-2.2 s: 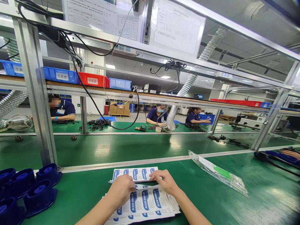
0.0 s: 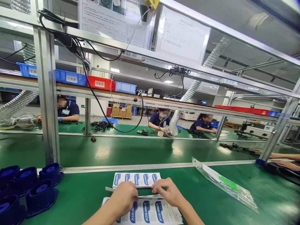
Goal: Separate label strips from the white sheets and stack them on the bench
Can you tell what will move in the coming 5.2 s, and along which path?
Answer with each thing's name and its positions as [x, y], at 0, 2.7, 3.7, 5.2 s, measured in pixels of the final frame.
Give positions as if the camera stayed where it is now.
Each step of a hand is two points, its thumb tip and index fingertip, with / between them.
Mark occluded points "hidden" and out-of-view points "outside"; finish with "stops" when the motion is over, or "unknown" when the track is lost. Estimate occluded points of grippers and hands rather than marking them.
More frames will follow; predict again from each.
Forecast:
blue and white label strip: hidden [138, 179] [140, 200] hidden
left hand: [137, 198]/[136, 205] [132, 222]/[132, 213] outside/[142, 210] [136, 194]/[141, 180]

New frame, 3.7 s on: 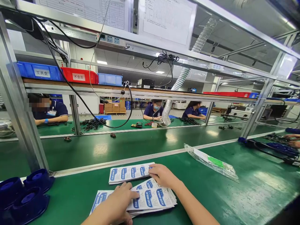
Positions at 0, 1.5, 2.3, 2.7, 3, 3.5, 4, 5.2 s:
blue and white label strip: hidden [131, 171] [138, 200] [137, 204] hidden hidden hidden hidden
blue and white label strip: hidden hidden [132, 172] [130, 183] [135, 188] [136, 198] [136, 198] hidden
left hand: outside/[139, 199] [132, 186]/[136, 172] [137, 223]/[134, 210] [128, 184]/[132, 191] [134, 195]/[134, 198] [129, 182]/[132, 174] [128, 177]/[131, 182] unknown
right hand: [151, 174]/[150, 179] [149, 174]/[148, 178] [151, 172]/[148, 174] [150, 177]/[146, 179] [152, 171]/[148, 167] [152, 173]/[150, 176] [150, 174]/[149, 176] unknown

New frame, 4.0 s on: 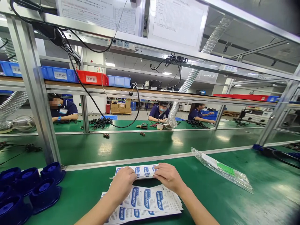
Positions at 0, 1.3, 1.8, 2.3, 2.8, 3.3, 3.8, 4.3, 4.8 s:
blue and white label strip: [138, 172] hidden [140, 199] [140, 200] hidden hidden hidden hidden hidden
blue and white label strip: hidden hidden [135, 172] [138, 172] [141, 193] [143, 198] hidden hidden hidden
blue and white label strip: hidden hidden hidden hidden [135, 173] [138, 172] [138, 188] [139, 195] hidden
blue and white label strip: hidden hidden hidden hidden hidden hidden [136, 172] [138, 171] [140, 196]

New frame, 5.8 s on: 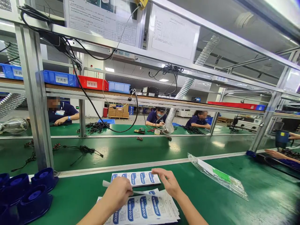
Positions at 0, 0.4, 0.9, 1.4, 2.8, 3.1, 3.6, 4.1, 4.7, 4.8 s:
blue and white label strip: [133, 190] [138, 206] [138, 206] hidden hidden hidden hidden hidden hidden hidden
blue and white label strip: [135, 179] [135, 179] [134, 178] [136, 202] hidden hidden hidden hidden hidden hidden
blue and white label strip: hidden hidden hidden hidden [134, 178] [132, 187] [138, 204] [138, 204] hidden hidden
blue and white label strip: hidden hidden hidden hidden hidden [134, 178] [133, 178] [133, 187] [138, 206] [138, 207]
left hand: [131, 193]/[132, 199] [136, 209]/[132, 198] [131, 184]/[135, 182] [133, 219]/[130, 210] [137, 212]/[140, 182] [132, 187]/[134, 194] [138, 205]/[135, 196] [133, 190]/[133, 198] outside/[142, 193] [137, 214]/[141, 183]
right hand: [157, 174]/[151, 174] [153, 183]/[152, 186] [152, 181]/[151, 184] [154, 185]/[151, 177] [154, 179]/[152, 182] [153, 180]/[151, 183] [155, 183]/[152, 184] [156, 178]/[152, 182] [155, 181]/[152, 184] [155, 178]/[152, 181]

